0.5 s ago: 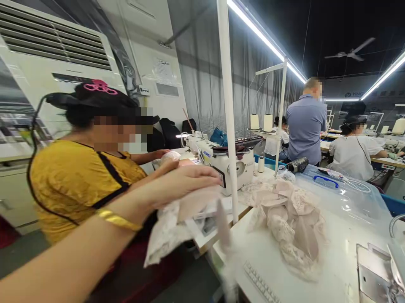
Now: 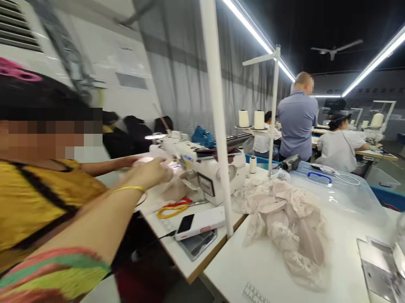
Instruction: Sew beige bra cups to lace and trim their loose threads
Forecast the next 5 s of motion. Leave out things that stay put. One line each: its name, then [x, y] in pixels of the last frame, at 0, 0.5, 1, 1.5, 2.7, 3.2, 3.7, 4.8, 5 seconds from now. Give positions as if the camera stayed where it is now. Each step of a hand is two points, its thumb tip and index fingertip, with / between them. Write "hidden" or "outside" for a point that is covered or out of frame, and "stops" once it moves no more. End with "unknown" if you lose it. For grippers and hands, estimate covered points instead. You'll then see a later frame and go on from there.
beige bra cup with lace: [170, 209] [177, 186] [177, 186] [177, 186] [177, 186] [177, 186] [177, 186] hidden hidden
beige bra cup with lace: hidden hidden [306, 216] outside outside outside outside outside outside

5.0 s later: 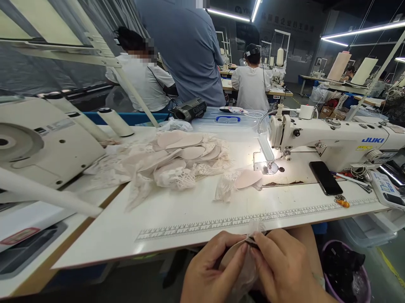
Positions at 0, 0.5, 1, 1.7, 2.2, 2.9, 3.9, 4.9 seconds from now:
beige bra cup with lace: [243, 269] [245, 269] [246, 267] [248, 262] [246, 260] [251, 269] [243, 261] [257, 260]
black thread snips: [253, 243] [254, 242] [253, 239] [263, 243] [269, 245] [278, 224] [272, 242] [277, 226]
left hand: [246, 245]/[251, 247] [246, 246]/[251, 243] [245, 243]/[249, 251] [247, 249]/[253, 257] [245, 234]/[246, 245] [250, 243]/[246, 256] [247, 233]/[244, 240] unknown
right hand: [258, 250]/[250, 238] [259, 248]/[251, 236] [261, 245]/[251, 235] [259, 247]/[249, 238] [266, 239]/[264, 246] [264, 227]/[270, 230] [260, 239]/[261, 245] [265, 224]/[266, 236]

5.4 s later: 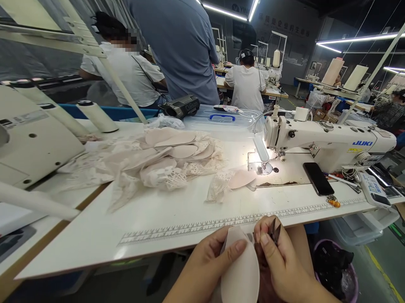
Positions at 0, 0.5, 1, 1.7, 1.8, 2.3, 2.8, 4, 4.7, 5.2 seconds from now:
beige bra cup with lace: [241, 271] [219, 265] [243, 273] [242, 275] [242, 274] [250, 250] [236, 270] [233, 264] [233, 266] [233, 267]
black thread snips: [274, 235] [277, 247] [257, 243] [303, 204] [292, 217] [279, 224] [273, 246] [254, 241] stops
left hand: [252, 239]/[248, 245] [232, 225]/[231, 232] [251, 243]/[244, 251] [254, 248]/[242, 262] [257, 248]/[246, 260] [248, 251]/[239, 232] [243, 237]/[238, 237] [243, 243]/[242, 252] stops
right hand: [265, 234]/[260, 245] [264, 250]/[267, 258] [258, 248]/[253, 252] [287, 204]/[288, 210] [274, 219]/[274, 211] [262, 225]/[267, 215] [256, 253]/[257, 259] [261, 251]/[252, 238] [262, 249]/[251, 240] [263, 247]/[251, 238]

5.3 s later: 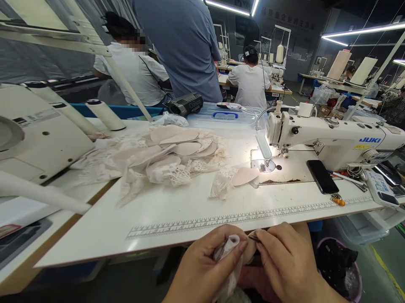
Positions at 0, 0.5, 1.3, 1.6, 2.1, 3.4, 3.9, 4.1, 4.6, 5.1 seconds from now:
beige bra cup with lace: [235, 263] [234, 264] [234, 262] [246, 252] [240, 253] [242, 254] [238, 253] [236, 252] [232, 251] [241, 250]
black thread snips: [256, 239] [254, 238] [262, 239] [276, 231] [268, 244] [277, 233] [272, 234] [270, 234] [274, 219] [278, 207]
left hand: [246, 239]/[246, 248] [247, 240]/[245, 250] [247, 241]/[245, 252] [240, 231]/[240, 242] [249, 243]/[242, 250] unknown
right hand: [265, 244]/[254, 235] [263, 247]/[251, 233] [260, 248]/[251, 236] [260, 232]/[267, 245] [260, 235]/[261, 244] [267, 224]/[264, 236] [289, 206]/[289, 218] [269, 224]/[270, 216] [252, 259]/[243, 239] [268, 202]/[266, 208]

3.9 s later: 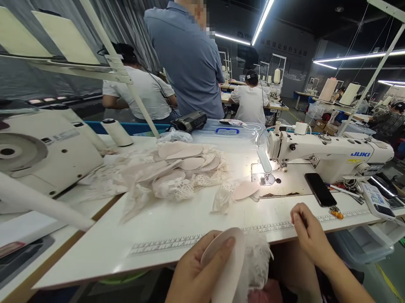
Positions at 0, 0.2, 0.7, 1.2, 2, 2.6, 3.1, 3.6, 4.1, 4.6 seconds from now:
beige bra cup with lace: [240, 268] [239, 267] [235, 266] [244, 265] [244, 256] [243, 256] [244, 259] [245, 261] [247, 268] [244, 271]
black thread snips: [273, 246] [271, 247] [275, 232] [278, 220] [293, 198] stops
right hand: [289, 218]/[289, 232] [271, 237]/[271, 229] [254, 275]/[245, 253] [268, 216]/[267, 222] [269, 236]/[269, 246] [268, 240]/[268, 247] [260, 245]/[265, 251] [261, 244]/[267, 247] [265, 262]/[266, 271] [264, 276]/[265, 282]

